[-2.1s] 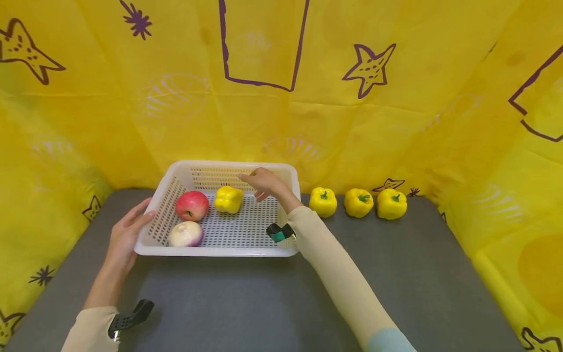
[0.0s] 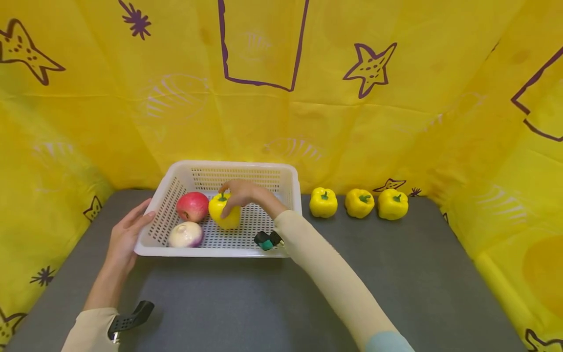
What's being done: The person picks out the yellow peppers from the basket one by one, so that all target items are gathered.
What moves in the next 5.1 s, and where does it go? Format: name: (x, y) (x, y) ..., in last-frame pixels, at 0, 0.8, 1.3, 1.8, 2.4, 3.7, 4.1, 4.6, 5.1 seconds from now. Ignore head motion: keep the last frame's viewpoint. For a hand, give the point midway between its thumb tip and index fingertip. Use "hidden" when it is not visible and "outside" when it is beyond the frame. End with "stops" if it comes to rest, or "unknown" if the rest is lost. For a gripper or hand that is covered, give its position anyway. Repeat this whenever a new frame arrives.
yellow bell pepper: (224, 211) (234, 197) (249, 192) (264, 186) (284, 184) (337, 183) (358, 184) (385, 183) (405, 184)
right hand: (215, 205) (228, 193) (242, 188) (258, 183) (279, 181) (335, 180) (356, 182) (383, 181) (405, 181)

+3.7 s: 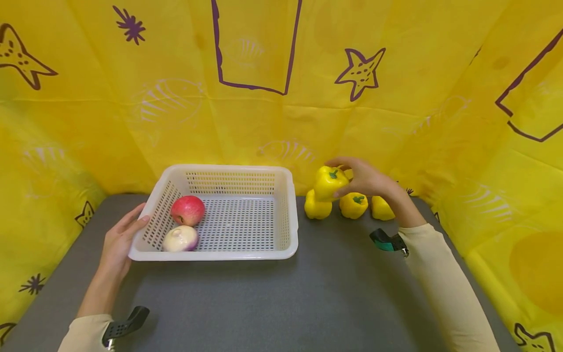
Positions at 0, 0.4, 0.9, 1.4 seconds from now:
yellow bell pepper: (331, 184) (351, 185) (377, 183) (397, 184)
right hand: (329, 181) (350, 183) (376, 181) (397, 180)

